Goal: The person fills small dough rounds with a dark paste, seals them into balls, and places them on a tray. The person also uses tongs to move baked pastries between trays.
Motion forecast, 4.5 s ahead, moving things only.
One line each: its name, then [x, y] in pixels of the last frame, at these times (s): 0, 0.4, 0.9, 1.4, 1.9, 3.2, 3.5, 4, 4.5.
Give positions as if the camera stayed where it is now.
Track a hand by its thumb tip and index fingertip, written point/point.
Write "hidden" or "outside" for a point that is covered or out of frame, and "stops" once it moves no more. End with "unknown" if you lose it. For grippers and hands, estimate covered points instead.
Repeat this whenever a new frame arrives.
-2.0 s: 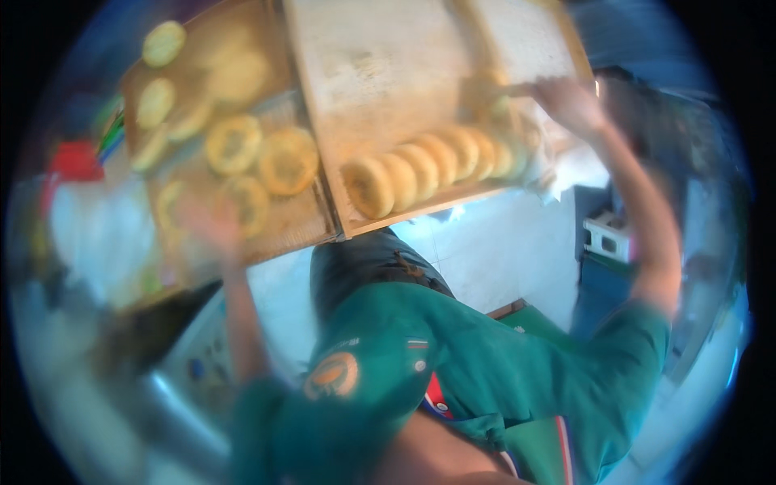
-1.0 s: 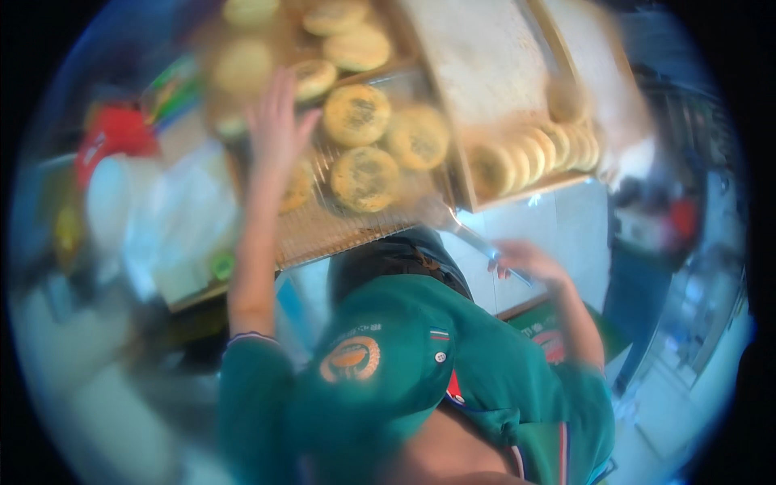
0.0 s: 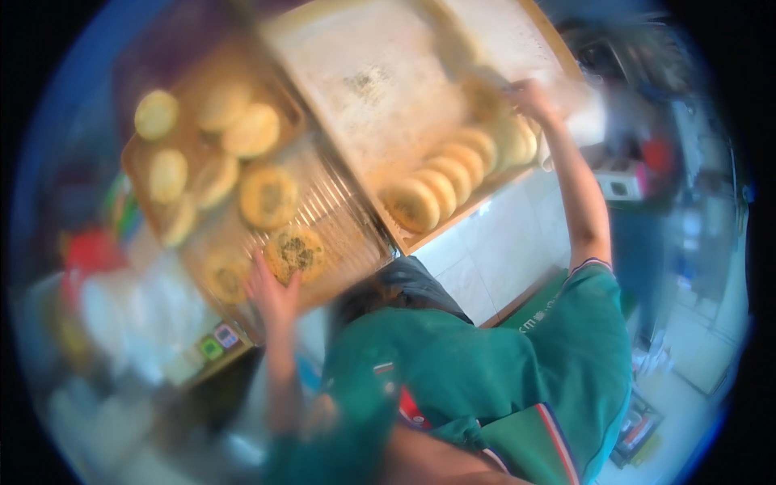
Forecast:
metal tongs: [504, 90] [447, 220] [427, 165] [487, 84] [377, 226] [443, 159] [452, 95] [496, 121] [354, 135]
round baked pastry: [478, 82] [465, 54] stops
round baked pastry: [295, 255] [305, 258] [392, 136] [446, 61] [454, 59] stops
round baked pastry: [268, 195] [268, 195] [268, 195] [273, 198] [319, 196] [431, 50] stops
round baked pastry: [228, 275] [228, 275] [228, 275] [228, 275] [228, 275] [384, 113] [417, 60] stops
round baked pastry: [215, 179] [215, 179] [215, 179] [215, 179] [215, 179] [215, 179] [215, 179] [211, 180] [225, 151]
left hand: [297, 276]/[258, 249] [294, 262]/[277, 248] [254, 208]/[233, 201] [264, 207]/[251, 201] [288, 215]/[260, 199] [354, 106]/[335, 95] [379, 112]/[383, 113] [267, 204]/[235, 181] [251, 160]/[255, 123]
right hand: [503, 95]/[506, 92] [479, 239]/[465, 225] [460, 195]/[453, 185] [498, 102]/[505, 94] [418, 246]/[404, 245] [477, 188]/[460, 178] [462, 112]/[465, 107] [503, 150]/[503, 132] [388, 175]/[390, 137]

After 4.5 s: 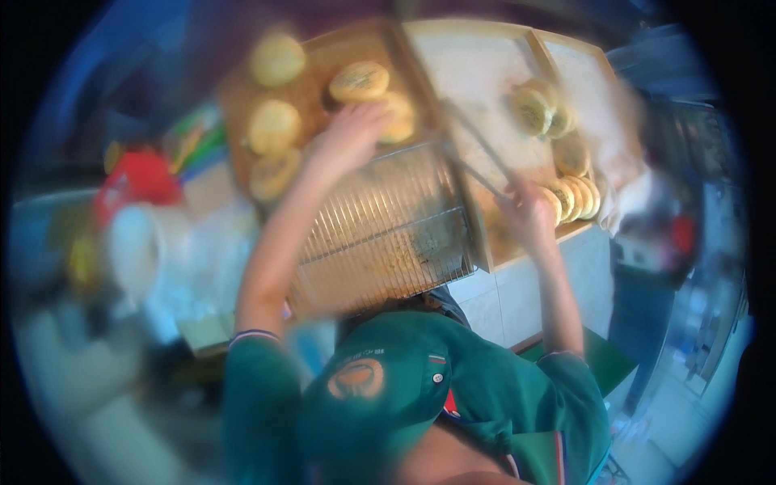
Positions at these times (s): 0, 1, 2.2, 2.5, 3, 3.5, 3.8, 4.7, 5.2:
metal tongs: [483, 158] [495, 197] [533, 235] [556, 224] [577, 184] [570, 175] [399, 147] [398, 154] [445, 187]
round baked pastry: [352, 126] [354, 144] [511, 175] [486, 193] [482, 187] stops
round baked pastry: [392, 118] [465, 134] [509, 152] [542, 157] [551, 151] [555, 156] stops
round baked pastry: [276, 59] [276, 59] [276, 59] [276, 59] [276, 59] [276, 59] [276, 59] [272, 85] [331, 113]
round baked pastry: [274, 126] [274, 126] [274, 126] [274, 126] [274, 126] [274, 126] [274, 126] [347, 155] [406, 124]
left hand: [371, 144]/[388, 111] [369, 146]/[361, 106] [496, 179]/[521, 169] [482, 200]/[498, 180] [361, 204]/[351, 171] [287, 192]/[277, 167] [283, 170]/[265, 146] [261, 100]/[256, 78] [320, 130]/[325, 103]
right hand: [502, 201]/[513, 170] [511, 232]/[495, 215] [553, 258]/[535, 262] [563, 246]/[551, 239] [587, 209]/[587, 206] [579, 210]/[582, 192] [428, 168]/[427, 164] [449, 158]/[428, 135] [493, 214]/[494, 182]

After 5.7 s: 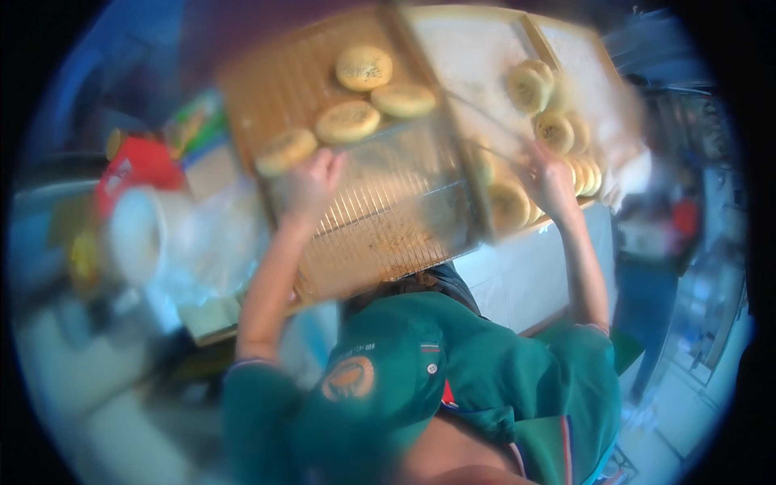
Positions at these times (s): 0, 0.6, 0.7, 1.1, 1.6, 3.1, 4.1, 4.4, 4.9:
metal tongs: [491, 131] [403, 208] [408, 203] [408, 203] hidden hidden hidden hidden hidden
digital kitchen scale: hidden hidden hidden hidden [562, 476] [557, 463] stops
left hand: [347, 162]/[336, 160] [388, 244]/[380, 203] [415, 245]/[416, 208] [516, 384]/[514, 376] [497, 419]/[504, 417] [545, 460]/[558, 456] [541, 468]/[550, 464] [545, 469]/[553, 463] [543, 461]/[545, 459]
right hand: [517, 169]/[522, 137] [425, 238]/[439, 201] [436, 264]/[468, 223] [488, 369]/[499, 368] [454, 426]/[455, 424] [538, 471]/[540, 470] [538, 476]/[546, 473] [542, 476]/[553, 474] [533, 469]/[547, 466]

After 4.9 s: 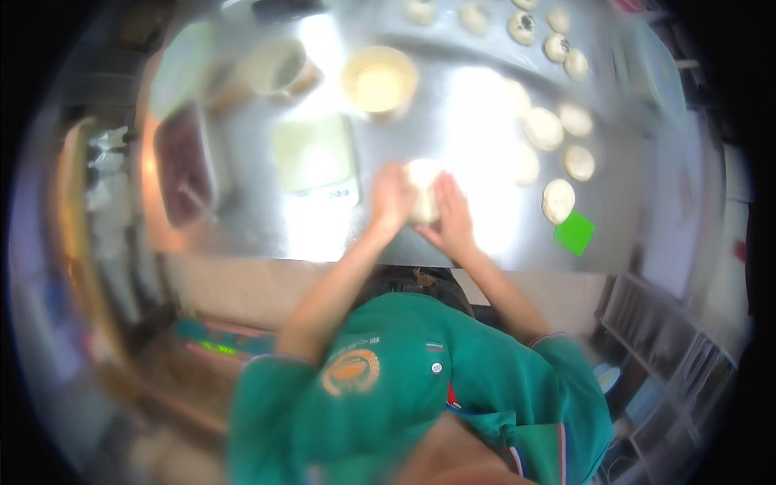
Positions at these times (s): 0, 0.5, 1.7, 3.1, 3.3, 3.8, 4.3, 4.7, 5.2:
dough round: [421, 190] [449, 192] [187, 247] [170, 200] [172, 196] [171, 200] [184, 235] [256, 165] [286, 159]
metal spoon: [195, 201] [195, 201] [174, 204] [171, 197] [169, 200] [180, 195] [199, 187] stops
left hand: [409, 185]/[402, 176] [465, 180]/[461, 183] [179, 251]/[183, 231] [165, 204]/[165, 179] [165, 202]/[166, 176] [158, 209]/[163, 181] [166, 242]/[170, 218] [241, 153]/[268, 129] [270, 191]/[272, 176]
right hand: [415, 226]/[436, 179] [442, 207]/[458, 182] [188, 205]/[178, 196] [201, 209]/[175, 206] [199, 212]/[173, 208] [189, 176]/[190, 179] [213, 171]/[214, 136] [278, 162]/[283, 132] [350, 147]/[360, 132]

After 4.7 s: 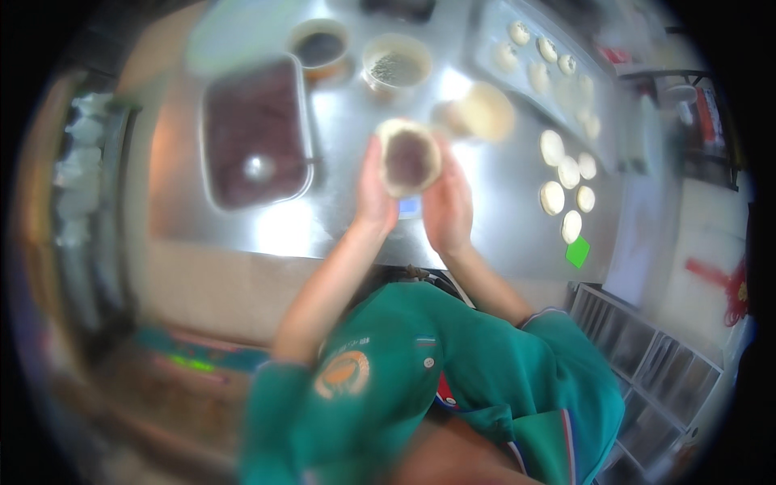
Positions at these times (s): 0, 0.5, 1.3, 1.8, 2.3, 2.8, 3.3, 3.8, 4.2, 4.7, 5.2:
dough round: [406, 158] [389, 158] stops
metal spoon: [285, 164] [285, 164] [268, 158] [271, 199] [356, 149] [448, 150] [436, 149] [429, 155] [431, 150] [372, 131] [291, 145]
left hand: [366, 138]/[392, 122] [352, 188]/[344, 172] [284, 216]/[240, 199] [268, 196]/[223, 193] [307, 186]/[252, 168] [383, 148]/[353, 118] [354, 179]/[331, 154] [427, 204]/[431, 162] [408, 198]/[404, 157] [379, 205]/[367, 170] [356, 237]/[346, 213]
right hand: [450, 163]/[433, 133] [448, 162]/[443, 149] [277, 159]/[271, 147] [287, 207]/[273, 194] [397, 150]/[380, 142] [464, 176]/[458, 159] [464, 167]/[456, 153] [451, 159]/[444, 154] [448, 160]/[444, 154] [401, 144]/[393, 134] [425, 172]/[425, 160]

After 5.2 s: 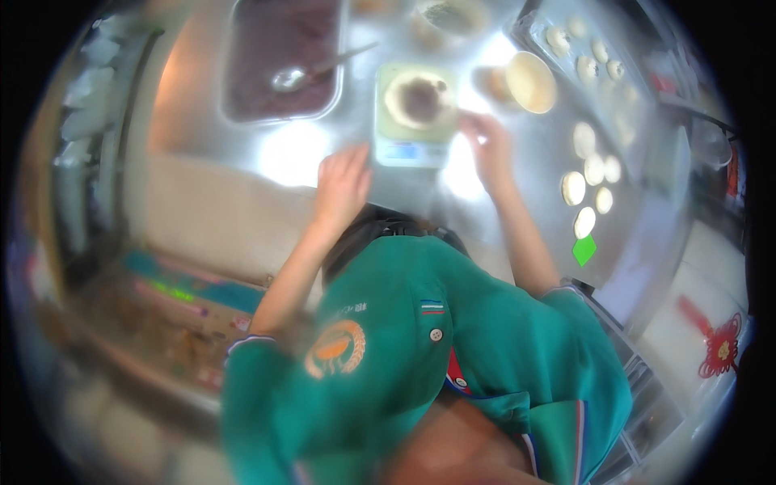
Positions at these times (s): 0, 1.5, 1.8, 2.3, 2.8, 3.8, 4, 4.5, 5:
dough round: [418, 99] [418, 97] [422, 100] [431, 102] [440, 115] [452, 126] [454, 129] [443, 133] [453, 113]
left hand: [366, 176]/[362, 149] [377, 103]/[370, 96] [394, 100]/[390, 99] [362, 79]/[404, 68] [375, 83]/[419, 71] [413, 90]/[444, 93] [417, 93]/[444, 101] [413, 89]/[440, 108] [407, 80]/[442, 93]
right hand: [457, 123]/[458, 111] [442, 93]/[443, 93] [438, 98]/[438, 97] [466, 107]/[461, 100] [462, 111]/[467, 107] [459, 115]/[458, 110] [457, 125]/[458, 118] [443, 143]/[440, 134] [453, 125]/[456, 110]

